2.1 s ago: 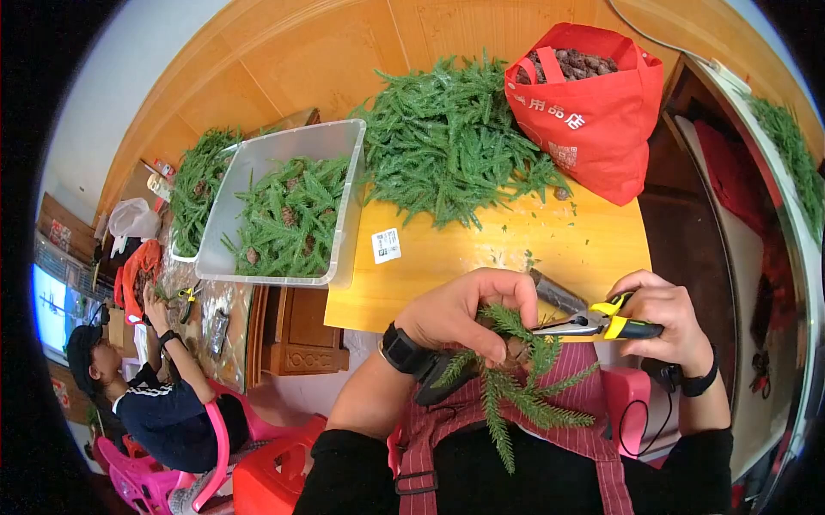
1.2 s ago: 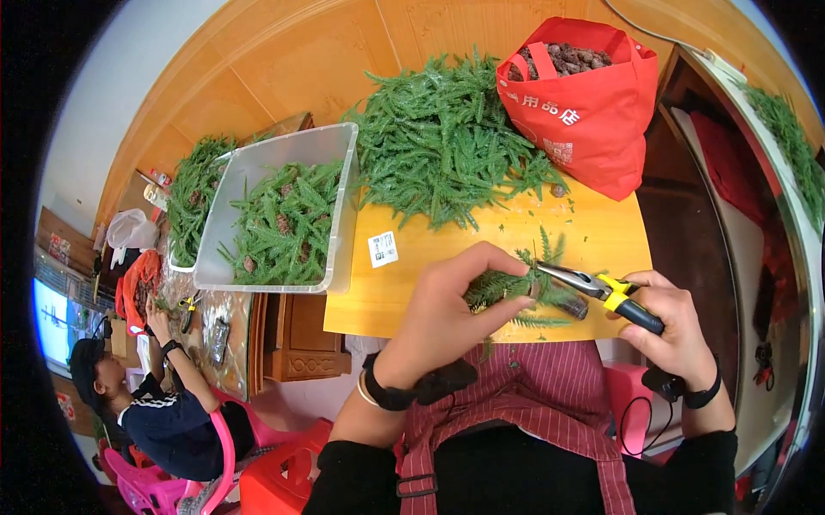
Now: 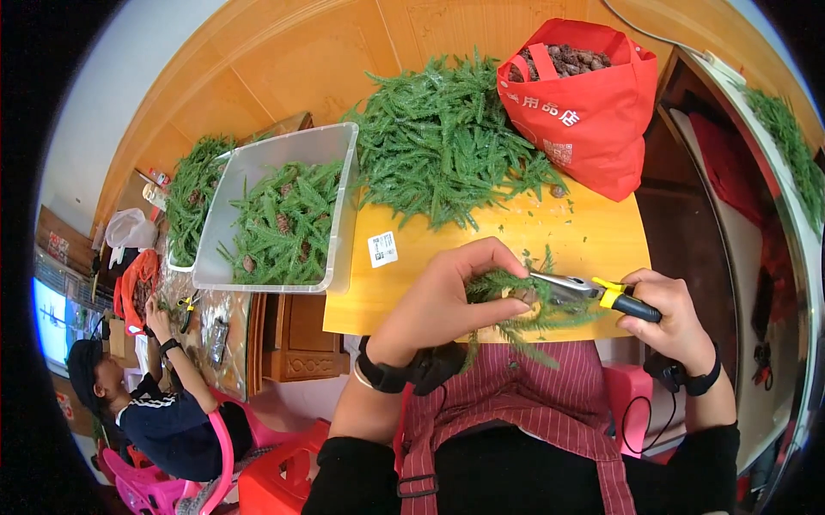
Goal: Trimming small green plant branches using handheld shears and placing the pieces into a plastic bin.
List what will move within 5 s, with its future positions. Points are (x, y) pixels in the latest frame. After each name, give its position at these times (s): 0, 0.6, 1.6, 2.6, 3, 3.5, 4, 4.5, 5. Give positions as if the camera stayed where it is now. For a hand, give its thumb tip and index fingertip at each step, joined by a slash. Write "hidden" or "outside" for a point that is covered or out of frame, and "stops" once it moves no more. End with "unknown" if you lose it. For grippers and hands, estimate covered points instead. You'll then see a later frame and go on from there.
green sprig bundle with pine cone: (522, 306) (520, 304) (516, 303) (501, 285) (507, 319) (502, 258) (504, 320) (501, 286) (504, 326)
left hand: (526, 315)/(523, 278) (524, 298)/(521, 272) (523, 292)/(515, 281) (511, 273)/(505, 267) (517, 300)/(510, 296) (500, 271)/(502, 265) (515, 299)/(512, 298) (514, 277)/(512, 270) (520, 306)/(519, 301)
right hand: (615, 333)/(639, 316) (615, 332)/(622, 315) (608, 339)/(614, 315) (608, 339)/(624, 323) (606, 348)/(618, 320) (595, 339)/(620, 328) (599, 346)/(616, 321) (602, 335)/(612, 321) (598, 347)/(613, 322)

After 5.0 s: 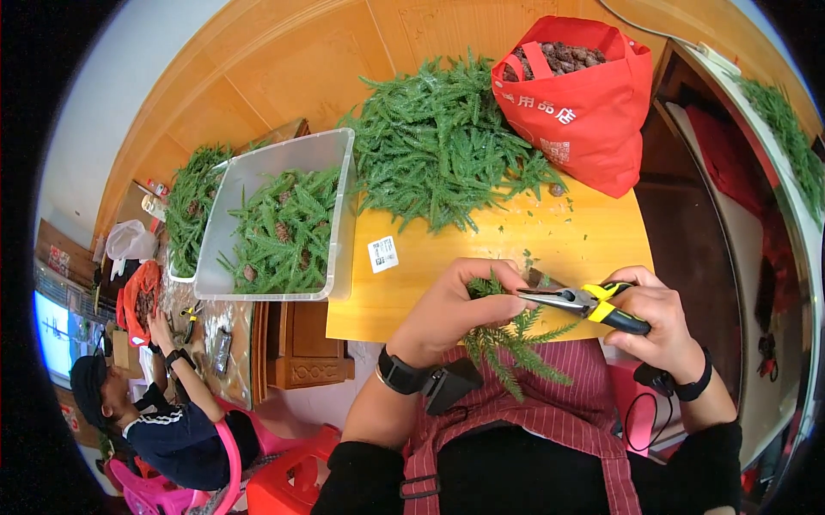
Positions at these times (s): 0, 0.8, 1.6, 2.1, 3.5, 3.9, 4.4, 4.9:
yellow and black needle-nose pliers: (592, 304) (591, 292) (599, 291) (595, 286) (602, 293) (601, 292) (603, 295) (599, 309)
green sprig bundle with pine cone: (507, 328) (512, 296) (515, 290) (506, 278) (515, 293) (517, 293) (517, 294) (511, 299)
left hand: (522, 308)/(521, 303) (519, 291)/(517, 278) (522, 300)/(520, 273) (520, 286)/(511, 260) (519, 302)/(514, 284) (522, 301)/(518, 282) (521, 301)/(517, 281) (522, 312)/(523, 291)
right hand: (602, 346)/(616, 320) (605, 337)/(619, 310) (610, 334)/(631, 316) (609, 333)/(639, 320) (612, 343)/(630, 314) (614, 344)/(631, 312) (614, 341)/(644, 318) (633, 333)/(638, 335)

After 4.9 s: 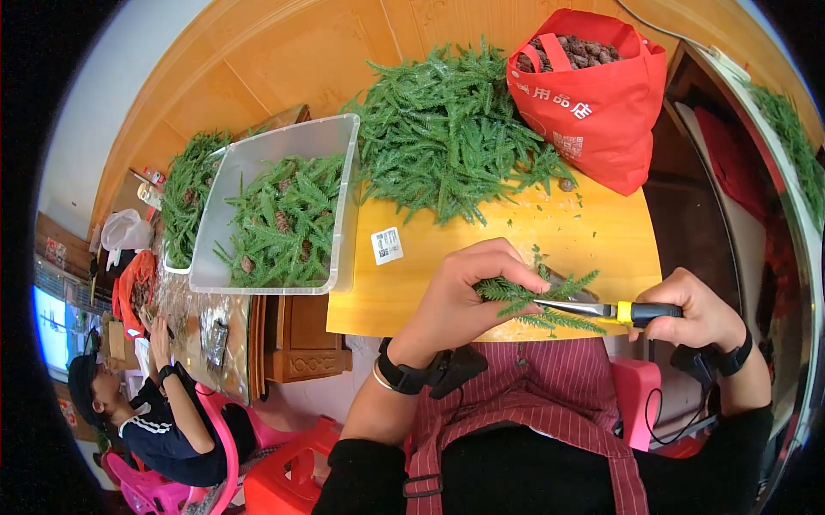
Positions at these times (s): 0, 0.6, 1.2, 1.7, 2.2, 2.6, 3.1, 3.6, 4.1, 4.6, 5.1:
yellow and black needle-nose pliers: (615, 310) (609, 325) (618, 345) (622, 346) (630, 308) (617, 299) (618, 302) (620, 304) (616, 302) (619, 305) (627, 295)
green sprig bundle with pine cone: (528, 299) (533, 303) (535, 317) (538, 315) (536, 300) (532, 297) (531, 304) (536, 303) (534, 304) (538, 310) (533, 289)
left hand: (539, 312)/(541, 290) (538, 314)/(539, 294) (545, 327)/(550, 309) (546, 338)/(554, 319) (537, 315)/(534, 292) (541, 313)/(534, 289) (540, 316)/(536, 294) (546, 316)/(540, 295) (543, 315)/(536, 295) (547, 316)/(543, 299) (543, 304)/(537, 278)
right hand: (649, 337)/(651, 338) (654, 305)/(666, 341) (668, 359)/(685, 376) (665, 365)/(658, 391) (641, 366)/(648, 340) (634, 337)/(643, 314) (634, 333)/(649, 319) (639, 334)/(660, 323) (633, 341)/(648, 321) (637, 337)/(655, 324) (639, 330)/(651, 307)

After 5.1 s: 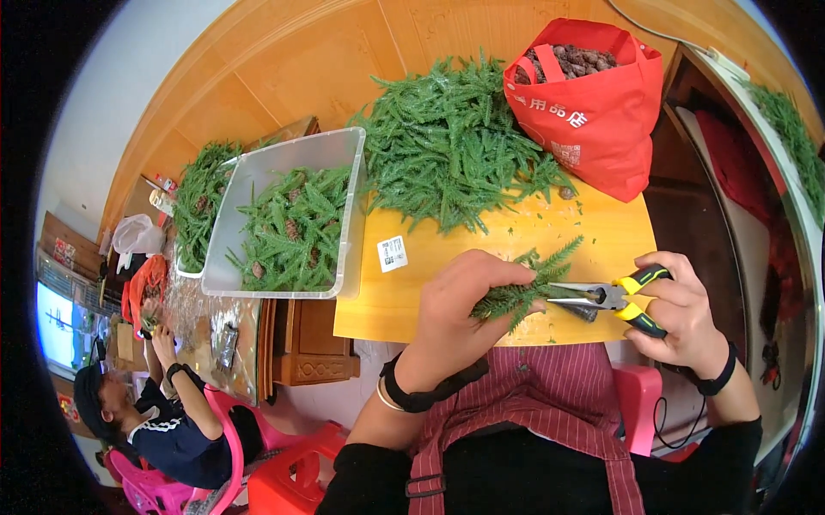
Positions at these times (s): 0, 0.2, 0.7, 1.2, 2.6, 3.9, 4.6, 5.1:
yellow and black needle-nose pliers: (620, 299) (617, 296) (621, 305) (624, 314) (613, 299) (598, 283) (583, 282) (583, 282)
green sprig bundle with pine cone: (523, 292) (527, 295) (534, 304) (535, 306) (521, 300) (513, 316) (500, 280) (491, 272)
left hand: (534, 306)/(526, 282) (534, 306)/(526, 282) (535, 323)/(533, 298) (537, 330)/(535, 306) (531, 316)/(521, 292) (511, 305)/(507, 286) (506, 281)/(499, 265) (509, 274)/(498, 259)
right hand: (633, 333)/(644, 310) (633, 328)/(651, 311) (644, 328)/(662, 306) (645, 337)/(671, 317) (627, 330)/(648, 312) (623, 333)/(640, 308) (605, 328)/(618, 309) (601, 318)/(623, 305)

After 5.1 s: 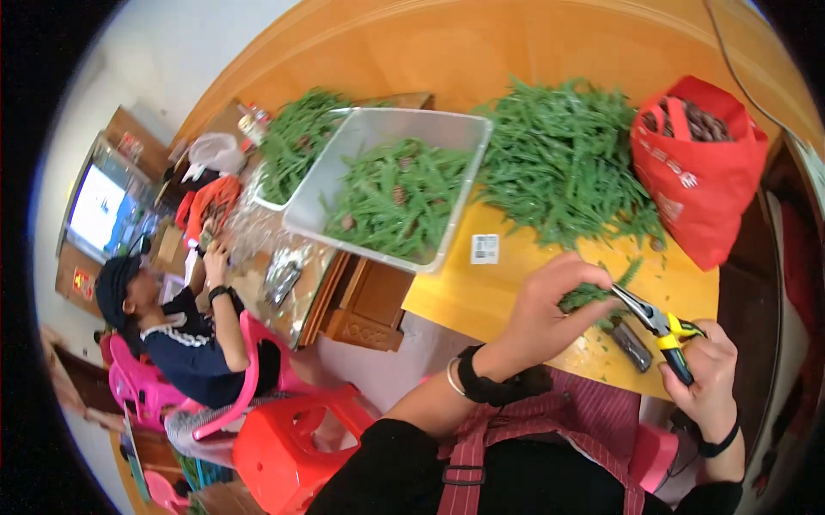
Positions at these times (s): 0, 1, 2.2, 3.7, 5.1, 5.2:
yellow and black needle-nose pliers: (665, 331) (675, 299) (684, 323) (684, 305) stops
green sprig bundle with pine cone: (593, 296) (602, 264) (396, 105) hidden hidden hidden
left hand: (607, 302)/(604, 286) (624, 276)/(618, 254) (377, 112)/(370, 103) (577, 127)/(587, 132) (577, 196)/(574, 190) (583, 193)/(579, 192)
right hand: (662, 369)/(684, 364) (680, 336)/(679, 312) (685, 348)/(692, 343) (727, 335)/(723, 343) (676, 303)/(683, 297) (676, 294)/(681, 290)

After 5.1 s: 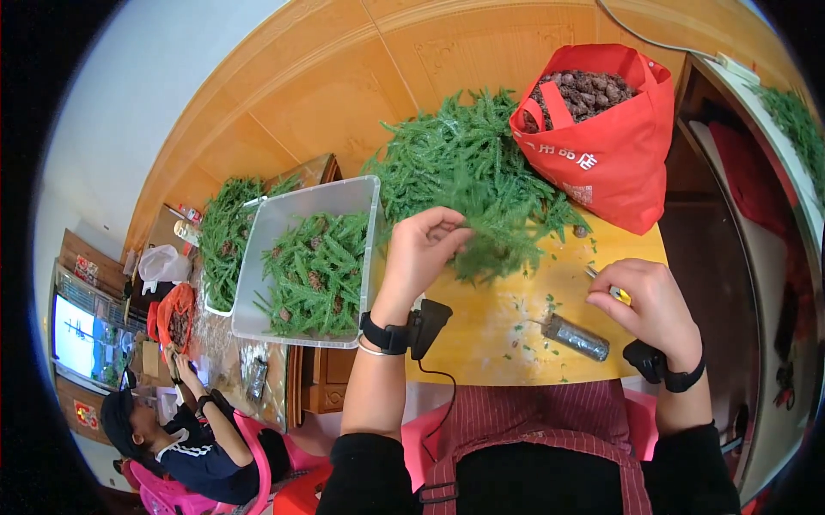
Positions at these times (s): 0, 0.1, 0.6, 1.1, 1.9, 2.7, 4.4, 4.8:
green fir sprig: (490, 232) (498, 239) (541, 225) (578, 196) (475, 264) (486, 289) (621, 300) (594, 285)
green fir sprig: (496, 260) (498, 275) (540, 292) (540, 292) (533, 289) (552, 304) hidden hidden
left hand: (465, 232)/(460, 227) (469, 227)/(466, 226) (512, 227)/(508, 219) (519, 247)/(518, 225) (477, 278)/(473, 254) (472, 297)/(490, 286) (545, 292)/(541, 269) (553, 293)/(549, 279)
right hand: (598, 301)/(604, 292) (596, 291)/(601, 285) (552, 242)/(549, 225) (589, 205)/(576, 197) (534, 295)/(531, 292) (571, 264)/(556, 257) (603, 296)/(619, 288) (575, 290)/(585, 274)

